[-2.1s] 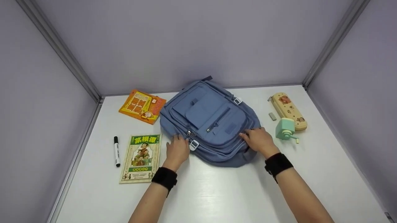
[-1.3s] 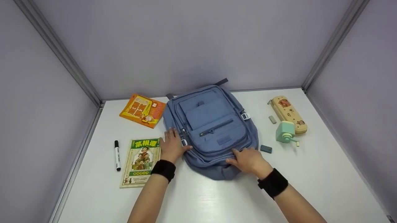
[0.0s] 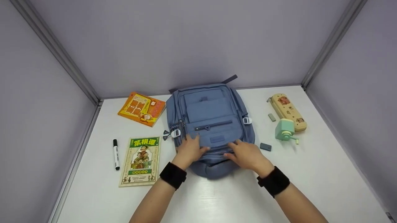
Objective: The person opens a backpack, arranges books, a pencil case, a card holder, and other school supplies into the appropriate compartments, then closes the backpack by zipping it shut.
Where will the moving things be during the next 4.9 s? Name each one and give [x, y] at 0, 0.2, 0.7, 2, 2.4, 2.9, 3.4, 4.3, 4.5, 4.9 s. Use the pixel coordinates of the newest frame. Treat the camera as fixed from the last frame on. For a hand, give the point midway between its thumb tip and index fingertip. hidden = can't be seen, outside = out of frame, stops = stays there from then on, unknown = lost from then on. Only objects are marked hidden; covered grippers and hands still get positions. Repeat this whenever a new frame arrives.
left hand: [204, 140] [206, 145] [204, 144] [171, 132] [172, 135] [173, 141] [173, 152] [190, 162] [197, 164] [206, 165]
right hand: [226, 149] [227, 140] unknown

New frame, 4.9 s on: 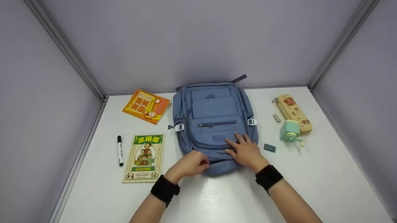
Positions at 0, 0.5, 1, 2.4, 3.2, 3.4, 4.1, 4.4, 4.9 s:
left hand: [209, 165] [208, 152] [206, 151] [201, 150] [200, 150] [199, 150] [204, 151] [213, 152] [210, 151]
right hand: [226, 144] [209, 155] [207, 155] [227, 159] [245, 155] [248, 153] [256, 149] [254, 151] [262, 146]

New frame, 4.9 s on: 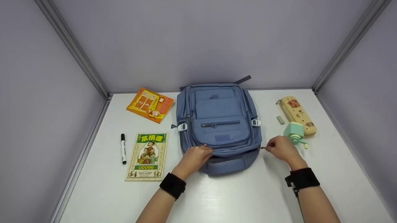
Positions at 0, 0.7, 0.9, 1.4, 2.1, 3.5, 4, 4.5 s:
right hand: [266, 147] [270, 136] [269, 133] [269, 128] [267, 120] [237, 126] [222, 144] [222, 146]

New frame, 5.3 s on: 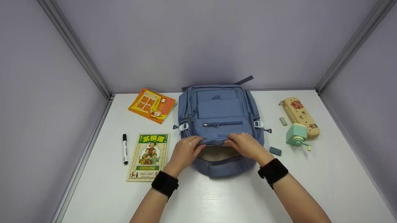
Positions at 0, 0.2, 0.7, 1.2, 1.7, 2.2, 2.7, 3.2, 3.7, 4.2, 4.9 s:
blue backpack: [221, 129] [221, 128] [221, 126] [221, 125] [220, 124] [221, 125] [221, 124] [221, 124] [221, 124] [221, 124] [198, 117]
green and cream illustrated book: [148, 157] [148, 157] [148, 157] [148, 157] [149, 156] [151, 157] [159, 155] [165, 153] [165, 139] [167, 117] [195, 142]
left hand: [205, 141] [198, 135] [172, 134] [155, 149] [152, 151] [156, 152] [159, 154] [154, 159] [151, 136] [149, 122] [170, 133]
right hand: [227, 142] [228, 136] [233, 120] [235, 108] [236, 104] [235, 105] [234, 105] [235, 105] [234, 105] [235, 105] [209, 100]

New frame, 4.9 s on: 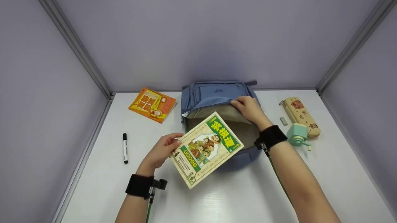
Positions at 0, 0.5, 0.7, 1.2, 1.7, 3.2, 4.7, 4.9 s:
green and cream illustrated book: [204, 149] [207, 148] [208, 143] [207, 129] [213, 132] [223, 125] stops
left hand: [184, 137] [190, 139] [190, 137] [192, 132] [202, 139] [187, 128] [170, 126] [170, 127]

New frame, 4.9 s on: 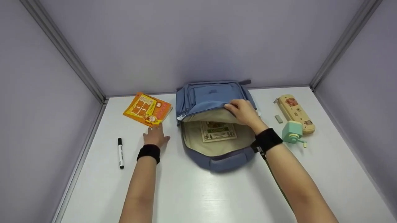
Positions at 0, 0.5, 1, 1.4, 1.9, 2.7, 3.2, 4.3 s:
orange book: [148, 110] [150, 115] [155, 128] [156, 136] [155, 136] [155, 137] [157, 128] [175, 107]
left hand: [166, 129] [165, 137] [165, 152] [163, 162] [155, 153] [155, 155] [150, 134] [159, 117]

